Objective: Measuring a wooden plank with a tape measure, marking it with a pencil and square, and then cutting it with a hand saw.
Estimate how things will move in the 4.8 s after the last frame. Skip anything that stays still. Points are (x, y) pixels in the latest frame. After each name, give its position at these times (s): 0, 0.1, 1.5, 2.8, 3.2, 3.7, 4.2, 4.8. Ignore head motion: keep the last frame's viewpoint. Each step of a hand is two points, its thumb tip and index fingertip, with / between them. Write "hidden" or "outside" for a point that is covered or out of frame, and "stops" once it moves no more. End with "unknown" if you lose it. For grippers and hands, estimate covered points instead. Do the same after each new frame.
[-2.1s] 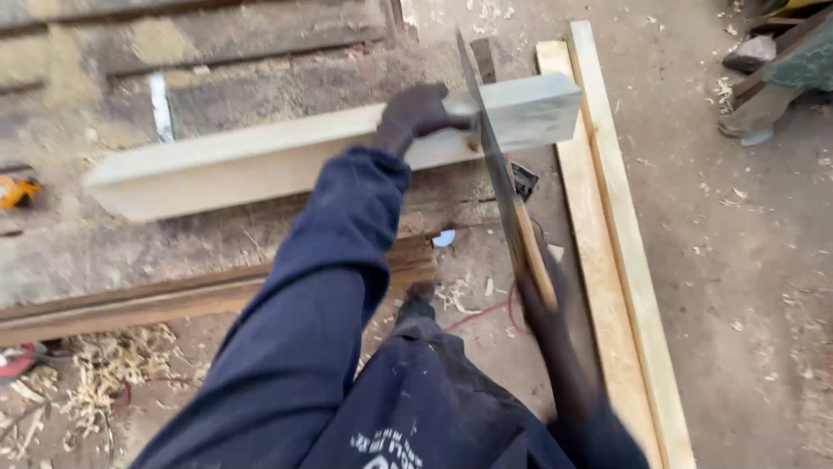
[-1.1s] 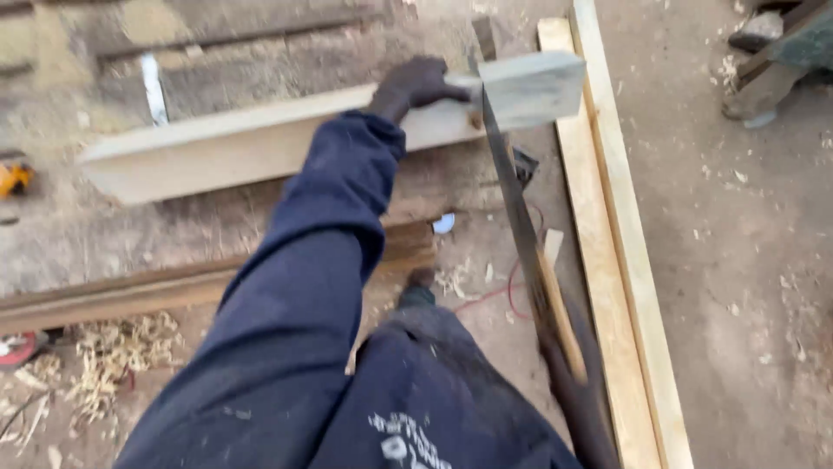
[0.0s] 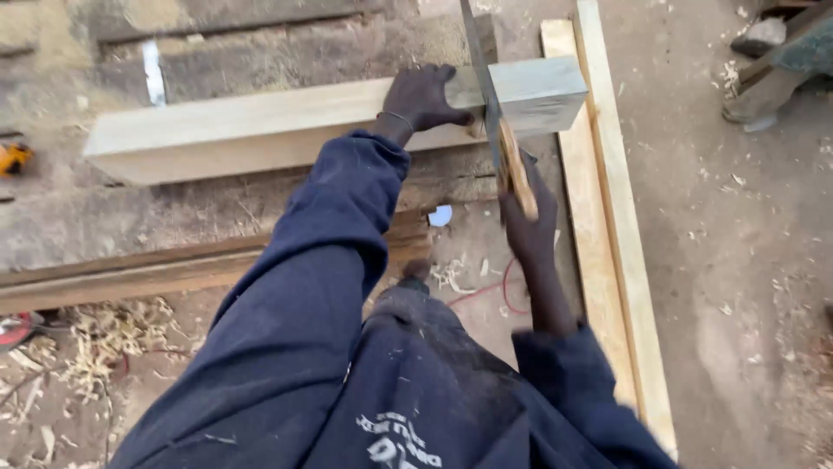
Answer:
hand saw with wooden handle: (496, 117) (503, 171) (528, 233) (496, 127) (535, 275) (521, 186) (498, 120) (502, 115)
thick pale wooden beam: (338, 122) (339, 129) (343, 118) (350, 144) (344, 135) (348, 115) (342, 136) (345, 126)
left hand: (475, 124)/(451, 83) (476, 131)/(450, 90) (479, 112)/(455, 76) (483, 119)/(456, 80) (479, 106)/(456, 82) (479, 107)/(455, 78) (481, 122)/(456, 86) (484, 117)/(458, 77)
right hand: (509, 203)/(523, 162) (517, 265)/(534, 223) (549, 323)/(559, 300) (522, 209)/(533, 183) (557, 366)/(572, 339) (534, 284)/(552, 249) (519, 196)/(533, 162) (520, 200)/(528, 161)

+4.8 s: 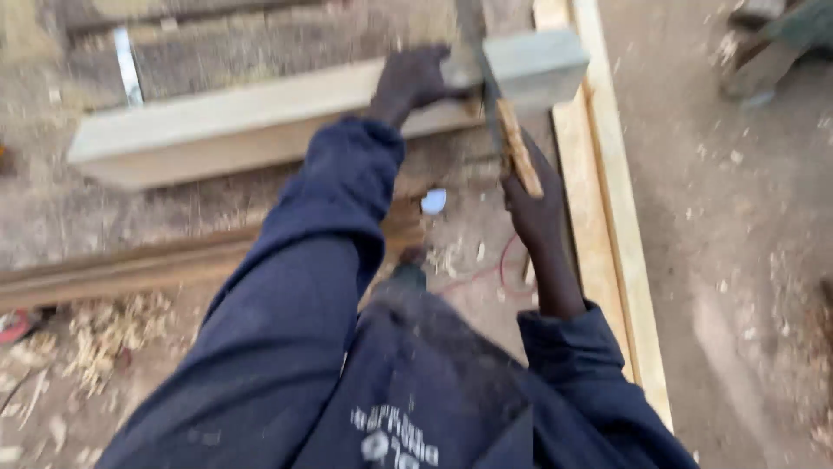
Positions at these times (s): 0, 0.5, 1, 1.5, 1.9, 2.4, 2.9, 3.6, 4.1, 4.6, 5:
hand saw with wooden handle: (492, 94) (497, 66) (506, 127) (534, 222) (511, 81) (520, 126) (525, 115) (509, 117) (505, 98) (493, 98) (546, 251)
thick pale wooden beam: (332, 111) (337, 103) (341, 118) (332, 89) (340, 88) (340, 103) (344, 111) (321, 123) (324, 119) (322, 117) (329, 104)
left hand: (475, 95)/(446, 52) (472, 83)/(449, 54) (473, 71)/(450, 46) (475, 61)/(436, 47) (474, 51)/(437, 44) (446, 130)/(452, 57) (451, 134)/(457, 67) (447, 129)/(437, 57) (468, 115)/(442, 53) (468, 120)/(442, 61) (464, 114)/(439, 57)
right hand: (513, 183)/(521, 141) (511, 146)/(526, 113) (536, 222)/(545, 194) (554, 331)/(570, 300) (541, 182)/(545, 136) (556, 196)/(561, 159) (556, 195)/(564, 156) (531, 200)/(543, 155) (535, 174)/(544, 128) (529, 180)/(540, 139) (569, 362)/(590, 320)

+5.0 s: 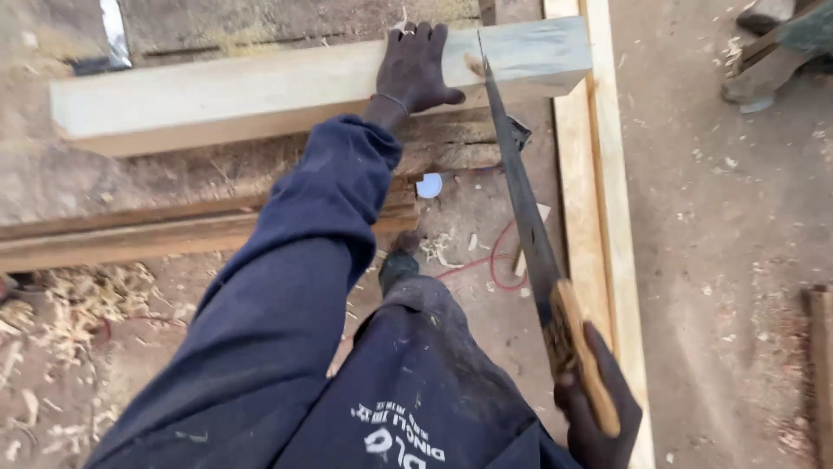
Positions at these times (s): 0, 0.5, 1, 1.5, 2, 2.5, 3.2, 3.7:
hand saw with wooden handle: (536, 248) (521, 252) (504, 157) (485, 84) (483, 56) (485, 98) (485, 79) (481, 62)
thick pale wooden beam: (323, 85) (316, 103) (318, 86) (320, 108) (326, 99) (319, 97) (330, 107) (320, 83)
right hand: (553, 360)/(576, 319) (544, 343)/(566, 306) (523, 255)/(541, 210) (506, 162)/(522, 126) (494, 130)/(507, 97) (503, 185)/(519, 152) (501, 143)/(513, 104) (500, 156)/(513, 122)

